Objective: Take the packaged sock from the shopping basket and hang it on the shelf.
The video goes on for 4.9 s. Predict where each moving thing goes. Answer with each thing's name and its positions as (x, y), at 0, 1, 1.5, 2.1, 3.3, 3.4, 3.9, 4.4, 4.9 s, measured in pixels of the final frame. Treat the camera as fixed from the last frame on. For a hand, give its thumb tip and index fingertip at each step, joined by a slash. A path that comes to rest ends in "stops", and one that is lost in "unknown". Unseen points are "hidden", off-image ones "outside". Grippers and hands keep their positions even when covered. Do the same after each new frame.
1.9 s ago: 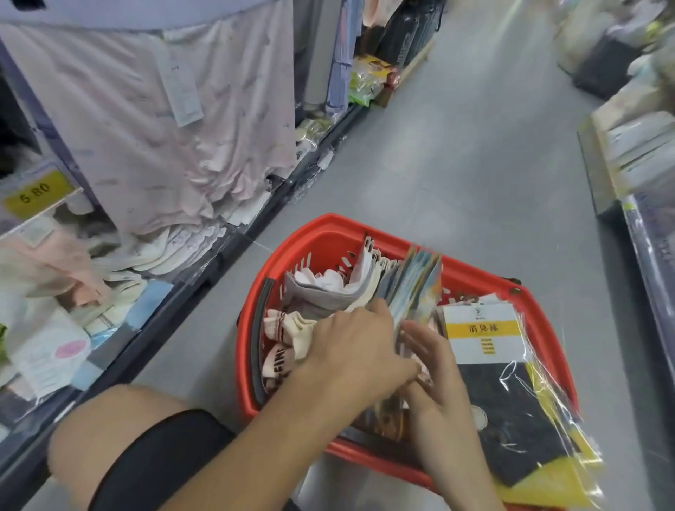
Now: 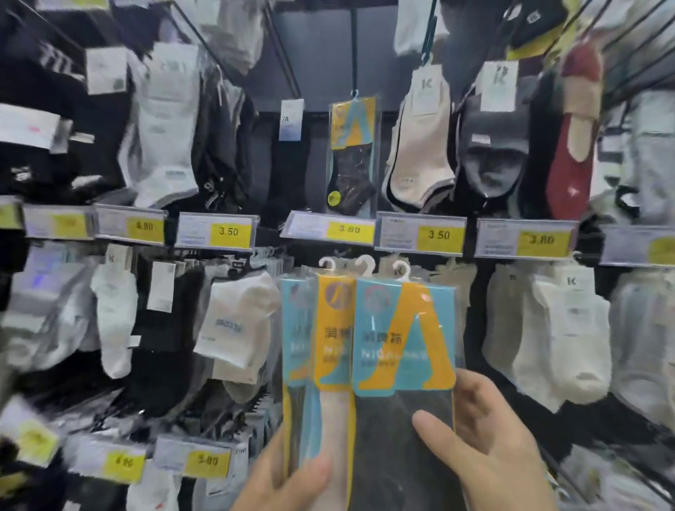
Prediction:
blue-orange pack of dark socks: hidden hidden (347, 86) (343, 67) (343, 67) (343, 67) hidden hidden hidden
blue-orange packs of white socks: hidden hidden (301, 149) (307, 189) (347, 114) (350, 129) (349, 136) stops

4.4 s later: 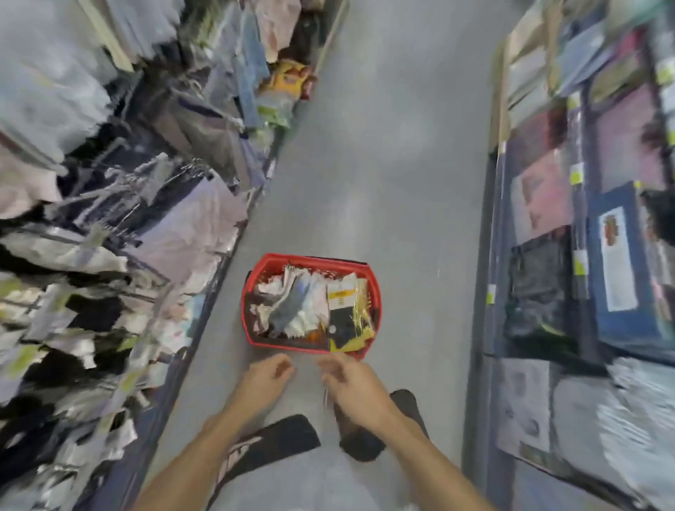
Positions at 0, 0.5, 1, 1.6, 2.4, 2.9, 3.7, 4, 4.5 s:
yellow-white pack of black socks: (346, 313) (345, 308) (344, 318) (345, 312) (306, 257) outside hidden hidden outside
yellow-white pack of black socks: hidden hidden hidden hidden (271, 233) outside hidden hidden outside
left hand: (292, 371)/(291, 377) (346, 322)/(346, 318) (335, 325)/(331, 320) (334, 323)/(331, 317) (263, 250)/(262, 248) outside outside unknown
right hand: (325, 375)/(315, 362) (354, 313)/(356, 308) (339, 303)/(364, 301) (342, 306)/(355, 297) (302, 256)/(302, 226) outside unknown

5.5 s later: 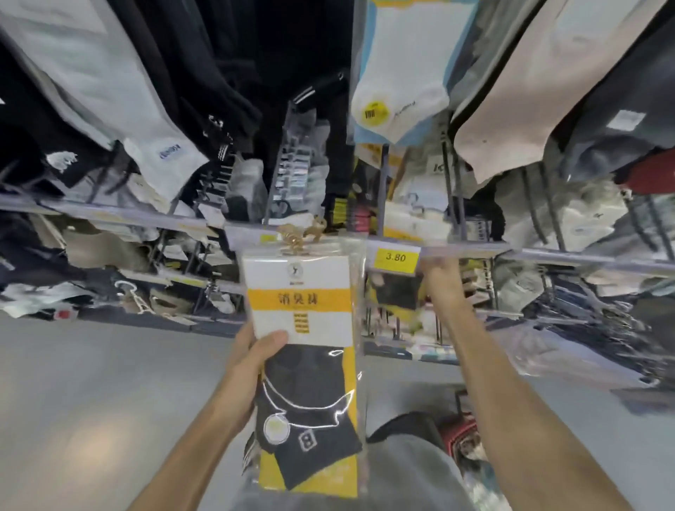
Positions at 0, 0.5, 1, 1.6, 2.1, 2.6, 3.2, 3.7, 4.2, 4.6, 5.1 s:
yellow-white pack of black socks: (406, 258) (377, 205) (382, 195) (382, 195) (382, 195) hidden hidden hidden hidden hidden hidden
yellow-white pack of black socks: (304, 363) (314, 380) (323, 387) (372, 387) (424, 309) (388, 223) (386, 222) (390, 211) (390, 211) (390, 211) hidden
yellow-white packs of striped black socks: hidden hidden hidden (313, 385) (312, 382) (335, 408) (332, 402) (338, 393) (382, 379) (440, 354) (397, 249)
yellow-white packs of striped black socks: hidden hidden hidden hidden hidden hidden hidden hidden (314, 365) (325, 360) (337, 380)
left hand: (285, 341)/(289, 316) (293, 348)/(303, 324) (302, 362)/(300, 332) (311, 350)/(305, 325) (282, 354)/(283, 330) (304, 375)/(306, 346) (309, 366)/(305, 347) (316, 360)/(309, 337) (332, 339)/(324, 318) (309, 341)/(308, 312) (318, 357)/(317, 329)
right hand: (415, 258)/(408, 256) (381, 204)/(399, 186) (404, 303)/(390, 300) (375, 344)/(381, 308) (428, 289)/(434, 270) (393, 210)/(409, 192) (392, 205)/(409, 192) (374, 337)/(380, 313) (389, 346)/(396, 317) (441, 335)/(448, 312) (408, 242)/(408, 225)

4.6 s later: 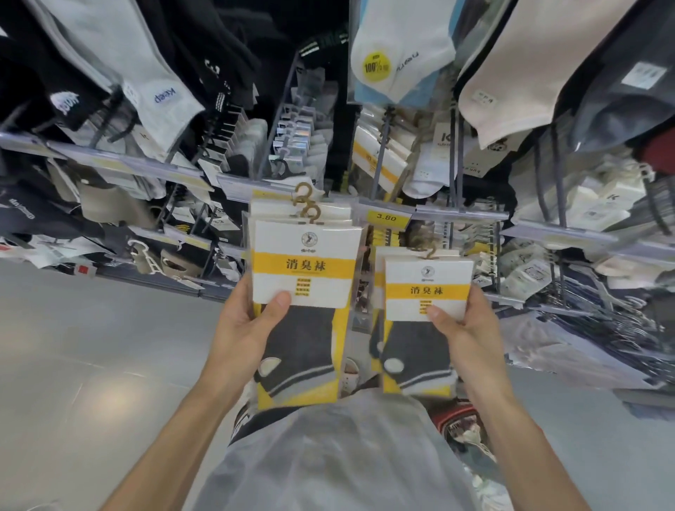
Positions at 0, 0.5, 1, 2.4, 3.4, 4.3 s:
yellow-white packs of striped black socks: (424, 325) (396, 222) (377, 191) (377, 177) hidden hidden
yellow-white packs of striped black socks: (301, 314) (311, 334) (293, 334) (335, 333) (378, 211) (377, 188)
yellow-white pack of striped black socks: hidden hidden hidden (278, 298) (280, 308) (327, 315)
left hand: (288, 295)/(289, 267) (295, 311)/(299, 286) (276, 314)/(281, 289) (280, 293)/(298, 280) (251, 289)/(263, 273) (304, 291)/(318, 279)
right hand: (428, 307)/(437, 284) (406, 215)/(409, 198) (380, 212)/(381, 211) (358, 298)/(362, 270) (389, 208)/(410, 186) (374, 272)/(378, 247)

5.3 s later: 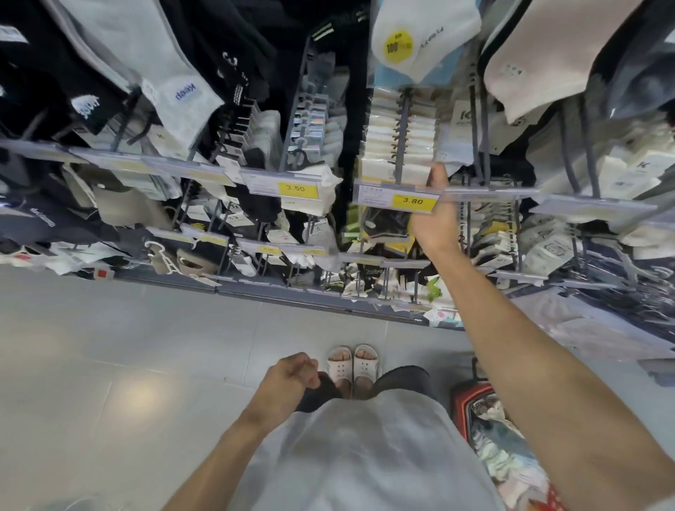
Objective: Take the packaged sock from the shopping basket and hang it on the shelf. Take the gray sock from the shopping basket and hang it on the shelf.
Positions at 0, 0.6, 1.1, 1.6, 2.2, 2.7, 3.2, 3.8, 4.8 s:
yellow-white pack of striped black socks: (392, 195) (403, 161) (403, 161) (403, 161) (403, 161) (403, 161) (403, 161) hidden hidden
gray socks with 7A label: hidden hidden (600, 501) (558, 463) (553, 450) outside outside outside (315, 106)
left hand: (310, 365)/(313, 382) (381, 387)/(373, 394) (497, 479)/(494, 491) (544, 465)/(548, 441) (553, 446)/(566, 426) outside outside/(278, 468) unknown
right hand: (427, 183)/(414, 182) (481, 469)/(480, 452) outside (533, 503)/(528, 495) (575, 476)/(584, 473) outside outside unknown

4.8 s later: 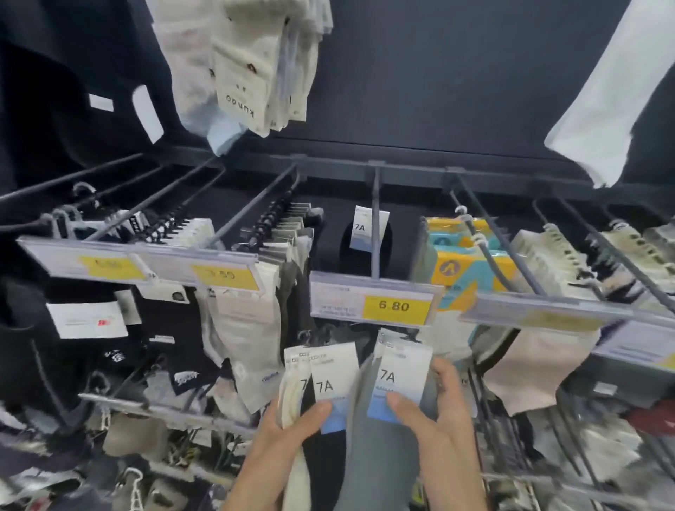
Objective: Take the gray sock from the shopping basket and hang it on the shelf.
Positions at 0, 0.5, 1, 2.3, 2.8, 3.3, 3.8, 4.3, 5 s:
gray socks with 7A label: (388, 432) (373, 281) (361, 271) (350, 269) hidden hidden hidden hidden hidden
black socks with 7A label: (329, 437) (304, 417) (301, 408) (350, 399) (345, 335) (341, 277) (341, 277) (341, 277) hidden
cream socks with 7A label: hidden hidden hidden (297, 419) (296, 419) (302, 410) (326, 421) (339, 372) (355, 310)
white socks with 7A label: hidden hidden hidden hidden hidden hidden (298, 382) (296, 392) (298, 400)
left hand: (336, 414)/(316, 380) (315, 428)/(312, 371) (305, 375)/(311, 344) (295, 362)/(301, 341) (290, 370)/(301, 348) (313, 363)/(315, 343) (322, 356)/(327, 338) (304, 356)/(312, 334) (313, 359)/(320, 341)
right hand: (377, 397)/(406, 358) (389, 296)/(383, 274) (382, 319)/(383, 304) (382, 339)/(386, 315) unknown

